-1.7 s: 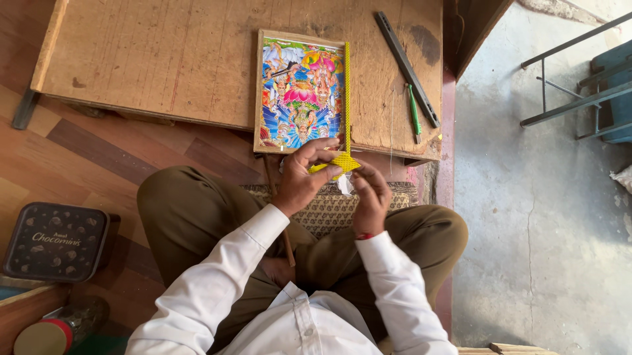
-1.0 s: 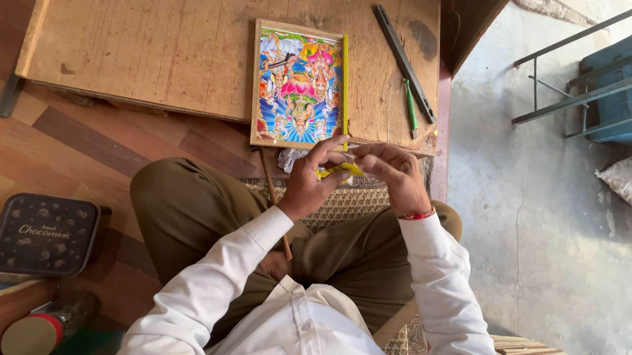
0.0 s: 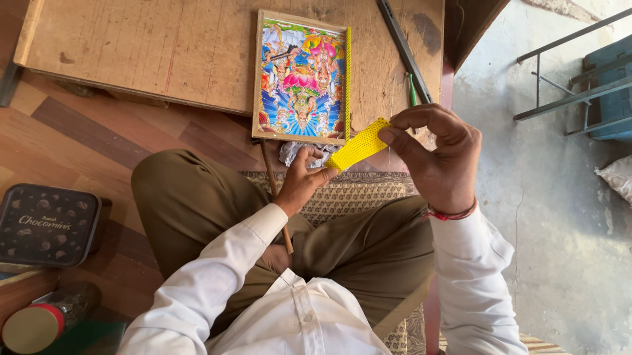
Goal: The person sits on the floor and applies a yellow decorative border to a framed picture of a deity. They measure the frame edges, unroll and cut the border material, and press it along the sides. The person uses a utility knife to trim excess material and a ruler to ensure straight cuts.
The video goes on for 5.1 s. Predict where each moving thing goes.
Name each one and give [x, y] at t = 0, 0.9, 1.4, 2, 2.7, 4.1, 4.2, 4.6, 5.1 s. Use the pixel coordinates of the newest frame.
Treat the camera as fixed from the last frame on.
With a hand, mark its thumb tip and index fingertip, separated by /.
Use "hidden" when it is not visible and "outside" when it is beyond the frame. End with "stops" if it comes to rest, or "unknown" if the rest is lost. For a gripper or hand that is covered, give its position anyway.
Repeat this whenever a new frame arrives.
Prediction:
wood-framed deity picture: [301, 78] [301, 78] [315, 64] stops
roll of yellow dotted border tape: [357, 147] [294, 147] [321, 139] [319, 136] [324, 137] [335, 129] [331, 130] [316, 134] [321, 129]
left hand: [333, 169]/[322, 157] [250, 140]/[236, 126] [281, 145]/[267, 144] [279, 134]/[274, 135] [284, 141]/[276, 139] [277, 133]/[275, 136] [278, 133]/[275, 137] [277, 131]/[270, 126] [300, 132]/[286, 119]
right hand: [387, 135]/[395, 126] [350, 143]/[349, 146] [372, 123]/[374, 124] [371, 125]/[371, 129] [371, 125]/[374, 120] [285, 156]/[291, 125] [294, 154]/[311, 120] [349, 119]/[358, 116] [343, 128]/[352, 106]

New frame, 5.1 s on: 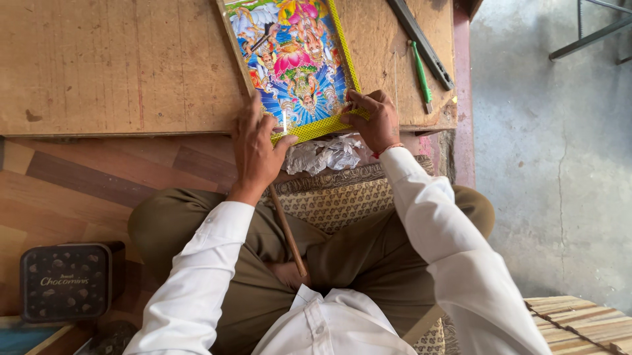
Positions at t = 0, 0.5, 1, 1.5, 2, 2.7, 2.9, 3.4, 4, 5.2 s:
wood-framed deity picture: [291, 64] [293, 61] [292, 59] [293, 58] [321, 68] [339, 75] [328, 60] [323, 65] [329, 65] [321, 69]
roll of yellow dotted border tape: [318, 128] [322, 124] [326, 122] [328, 121] [355, 111] [360, 13] [338, 19] [338, 19] [452, 33] [449, 37]
clear glass strip: [408, 99] [408, 99] [408, 99] [408, 99] [408, 99] [408, 99] [408, 99] [408, 99] [412, 107] outside
left hand: [295, 138]/[276, 126] [295, 135]/[281, 109] [308, 132]/[285, 111] [303, 128]/[280, 107] [293, 99]/[293, 97] [302, 48]/[260, 8] [292, 58]/[256, 35] [261, 8]/[259, 20] outside outside/[254, 20]
right hand: [343, 120]/[350, 93] [339, 123]/[347, 94] [329, 124]/[346, 94] [350, 118]/[347, 91] [370, 113]/[365, 102] [422, 81]/[419, 51] [406, 59]/[401, 23] [404, 24]/[405, 16] [427, 83]/[439, 75] [383, 78]/[410, 18]

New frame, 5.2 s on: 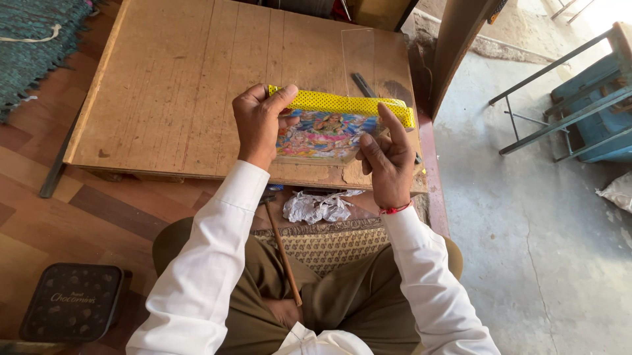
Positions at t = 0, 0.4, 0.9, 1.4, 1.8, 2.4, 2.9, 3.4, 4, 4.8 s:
roll of yellow dotted border tape: [403, 116] [338, 104] [404, 121] [405, 127] [405, 131] [406, 124] [412, 121] [348, 105] [328, 104] [328, 96]
left hand: [291, 85]/[287, 101] [291, 89]/[289, 103] [292, 92]/[291, 107] [293, 99]/[287, 119] [293, 102]/[288, 118] [289, 93]/[288, 102] [287, 92]/[285, 102] [329, 119]/[334, 98] [297, 115]/[292, 98] [288, 100]/[286, 90]
right hand: [365, 138]/[381, 106] [357, 104]/[370, 77] [352, 140]/[363, 102] [353, 117]/[352, 78] [438, 122]/[474, 92] [399, 155]/[410, 142] [352, 117]/[355, 102] [351, 116]/[354, 101] [348, 116]/[354, 99] [353, 109]/[360, 93]

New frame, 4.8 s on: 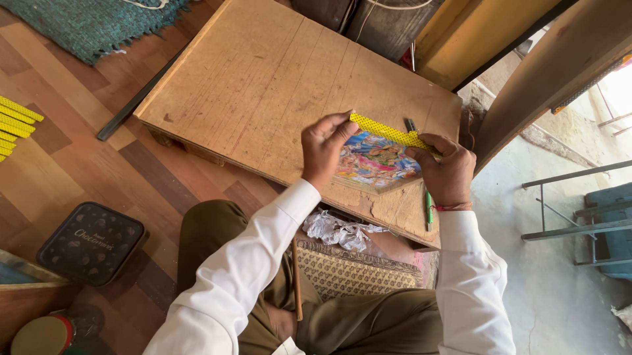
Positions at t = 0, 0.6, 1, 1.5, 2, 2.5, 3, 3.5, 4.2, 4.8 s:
wood-framed deity picture: [377, 155] [382, 155] [383, 155] [378, 155] [376, 155] [376, 155] [380, 156] [390, 164] [408, 164] [382, 165]
roll of yellow dotted border tape: [390, 133] [392, 133] [393, 131] [390, 130] [391, 131] [389, 130] [390, 130] [465, 167] [460, 169] [465, 172]
left hand: [352, 125]/[353, 116] [356, 126]/[346, 98] [366, 130]/[352, 106] [355, 123]/[353, 112] [350, 114]/[353, 110] [354, 125]/[350, 102] [354, 127]/[352, 105] [392, 128]/[401, 119] [384, 137]/[408, 127] [399, 135]/[402, 128]
right hand: [410, 151]/[421, 139] [410, 149]/[423, 136] [408, 149]/[422, 136] [409, 148]/[421, 135] [410, 150]/[417, 138] [404, 146]/[420, 133] [405, 146]/[418, 134] [401, 150]/[416, 130] [349, 180]/[370, 171] [405, 152]/[422, 148]

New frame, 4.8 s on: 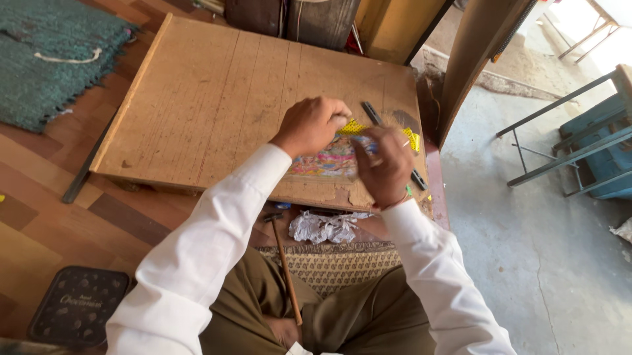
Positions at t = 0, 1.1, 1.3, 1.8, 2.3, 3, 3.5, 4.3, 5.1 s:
wood-framed deity picture: [336, 155] [329, 155] [326, 157] [337, 153] [336, 150] [341, 149] [296, 180] stops
roll of yellow dotted border tape: [413, 141] [412, 144] [413, 142] [416, 141] [358, 127] [409, 188] [339, 238] stops
left hand: [344, 122]/[347, 114] [344, 112]/[337, 117] [342, 96]/[337, 100] [317, 131]/[321, 110] [302, 129]/[298, 112] [306, 211]/[304, 203] [244, 186]/[236, 174] [236, 204]/[233, 203] [233, 199]/[231, 192]
right hand: [351, 137]/[365, 129] [351, 140]/[352, 124] [351, 142]/[350, 128] [352, 135]/[353, 122] [396, 138]/[392, 127] [405, 160]/[399, 165] [342, 218]/[336, 219] [347, 219]/[350, 215] [348, 217]/[348, 212]

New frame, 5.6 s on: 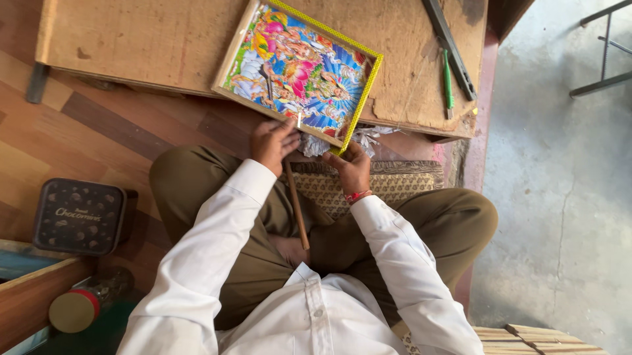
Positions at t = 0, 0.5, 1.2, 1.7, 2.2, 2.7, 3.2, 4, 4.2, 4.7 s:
wood-framed deity picture: [298, 73] [305, 63] [286, 34] [287, 33] [287, 33] [287, 32] [285, 35] [317, 54] [325, 55] [314, 61]
roll of yellow dotted border tape: [337, 154] [349, 170] [392, 225] [379, 224] [323, 200] [327, 206] stops
small yellow tape scrap: hidden hidden hidden hidden hidden hidden hidden [320, 119] [329, 114] [409, 154]
left hand: [291, 117]/[292, 118] [295, 105]/[292, 105] [240, 36]/[232, 34] [297, 69]/[296, 74] [310, 137]/[305, 135] [251, 90]/[238, 93] [261, 95]/[251, 98] [315, 87]/[317, 92] [323, 86]/[324, 86] [311, 116]/[315, 119]
right hand: [326, 152]/[333, 137] [346, 169]/[343, 169] [391, 228]/[389, 212] [372, 242]/[380, 205] [318, 210]/[327, 186] [347, 119]/[362, 108] [339, 110]/[338, 110] [337, 147]/[353, 133] [320, 119]/[322, 120] [421, 145]/[416, 145]

